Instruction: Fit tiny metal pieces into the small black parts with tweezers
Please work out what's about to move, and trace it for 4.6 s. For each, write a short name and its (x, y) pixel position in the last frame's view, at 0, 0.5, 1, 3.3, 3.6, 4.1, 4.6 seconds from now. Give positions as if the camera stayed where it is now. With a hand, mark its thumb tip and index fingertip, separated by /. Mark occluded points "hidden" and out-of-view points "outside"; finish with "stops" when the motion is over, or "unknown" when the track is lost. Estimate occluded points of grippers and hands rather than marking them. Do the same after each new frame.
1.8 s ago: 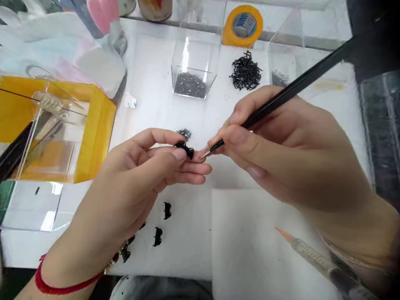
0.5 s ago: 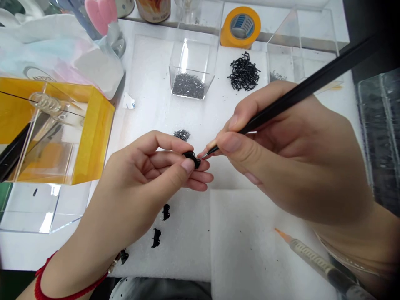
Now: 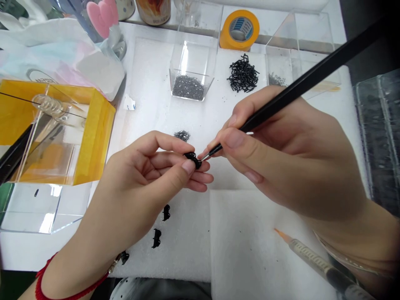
black tweezers: (295, 90) (298, 85) (308, 78) (218, 178) (219, 170) (223, 146) (235, 118)
small black part: (166, 212) (166, 212) (166, 212) hidden (85, 118) (132, 135) (132, 138)
left hand: (198, 160)/(194, 157) (196, 161)/(194, 159) (210, 166)/(203, 164) (88, 103)/(78, 97) (122, 126)/(118, 112) (142, 140)/(150, 137) (150, 141)/(154, 141)
right hand: (218, 132)/(231, 130) (220, 134)/(230, 130) (215, 153)/(237, 138) (171, 158)/(163, 160) (173, 159)/(166, 158) (169, 149)/(175, 145) (176, 135)/(186, 134)

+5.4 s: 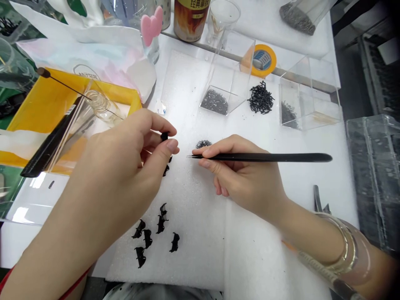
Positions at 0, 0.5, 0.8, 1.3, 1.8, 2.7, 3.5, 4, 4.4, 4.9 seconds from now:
black tweezers: (261, 157) (260, 156) (263, 152) (356, 124) hidden (337, 124) (336, 124) (319, 127) (319, 128) (305, 130)
small black part: (164, 136) (164, 135) (168, 139) (215, 173) (219, 184) (221, 182) (219, 185) (221, 187) (223, 191) (222, 191)
left hand: (177, 142)/(173, 136) (175, 141)/(172, 135) (177, 144)/(176, 138) (231, 181)/(232, 168) (228, 190)/(223, 189) (221, 182)/(226, 173) (217, 184)/(225, 174) (216, 187)/(228, 179) (219, 190)/(227, 184) (217, 190)/(228, 192)
right hand: (202, 159)/(206, 159) (203, 159)/(206, 159) (205, 157)/(210, 158) (277, 145)/(297, 145) (268, 159)/(286, 156) (260, 158)/(269, 154) (258, 163)/(268, 161) (255, 163)/(264, 161) (254, 170)/(265, 167) (254, 158)/(261, 157)

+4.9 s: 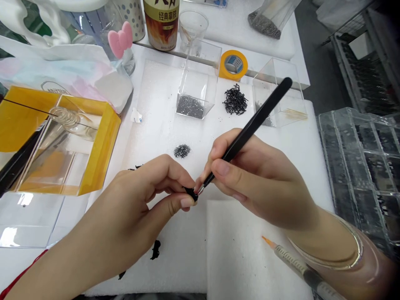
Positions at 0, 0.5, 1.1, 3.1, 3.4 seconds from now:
black tweezers: (248, 133) (246, 133) (251, 129) (296, 104) (281, 110)
small black part: (191, 193) (191, 194) (159, 159) (176, 182) (185, 192)
left hand: (187, 193)/(194, 195) (189, 196)/(196, 195) (166, 167)/(163, 150) (180, 190)/(173, 177) (189, 197)/(182, 191)
right hand: (210, 161)/(218, 159) (207, 166)/(215, 165) (198, 144)/(203, 146) (231, 139)/(241, 137) (231, 139)/(242, 136)

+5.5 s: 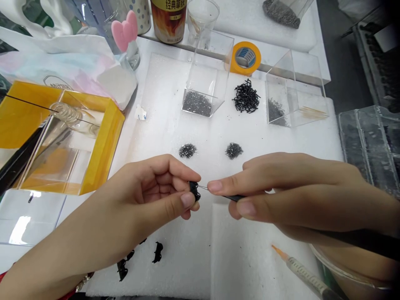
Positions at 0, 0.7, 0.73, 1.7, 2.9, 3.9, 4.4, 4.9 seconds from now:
black tweezers: hidden (311, 145) (310, 146) (291, 144) (286, 145) (289, 147) (291, 144) (283, 145)
small black part: (194, 190) (197, 187) (197, 187) (199, 192) (199, 191) (201, 193) (203, 198) (203, 199)
left hand: (200, 192)/(201, 183) (204, 192)/(196, 186) (204, 192)/(196, 187) (204, 193)/(198, 194) (204, 195)/(196, 193) (210, 198)/(197, 198) (208, 201)/(200, 204) (209, 200)/(203, 205)

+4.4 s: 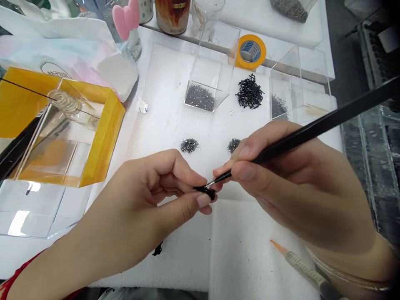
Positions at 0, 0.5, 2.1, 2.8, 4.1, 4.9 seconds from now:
black tweezers: (303, 135) (294, 136) (293, 125) (309, 121) (263, 122) (265, 121)
small black part: (206, 192) (205, 192) (146, 141) (152, 161) hidden hidden
small black part: hidden hidden (117, 238) (126, 252) hidden (180, 151)
left hand: (211, 195)/(204, 197) (213, 194)/(206, 198) (141, 156)/(150, 140) (131, 236)/(124, 239) (174, 147)/(177, 141) (187, 160)/(193, 143)
right hand: (231, 171)/(244, 158) (237, 164)/(253, 159) (246, 132)/(255, 142) (249, 129)/(264, 132) (211, 140)/(219, 139) (212, 139)/(222, 140)

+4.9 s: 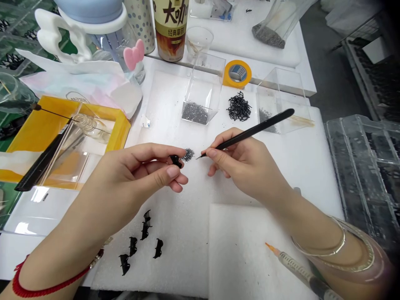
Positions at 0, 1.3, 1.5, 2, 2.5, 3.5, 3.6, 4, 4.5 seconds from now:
black tweezers: (247, 134) (265, 142) (267, 142) (268, 144) (264, 144) (299, 122) (291, 121) (288, 122) (276, 121)
small black part: (176, 160) (189, 179) (189, 179) (189, 177) (189, 178) (173, 163) (177, 168) (182, 175) (186, 180)
left hand: (182, 167)/(187, 154) (192, 183)/(205, 176) (193, 183)/(205, 175) (193, 183)/(203, 175) (193, 183)/(202, 175) (176, 167)/(179, 156) (181, 171)/(184, 156) (187, 178)/(186, 171) (188, 183)/(187, 178)
right hand: (205, 150)/(214, 150) (210, 170)/(221, 166) (208, 171)/(221, 167) (213, 166)/(225, 166) (214, 166)/(223, 164) (228, 137)/(240, 137) (228, 140)/(238, 138) (227, 141)/(238, 142) (228, 148)/(236, 146)

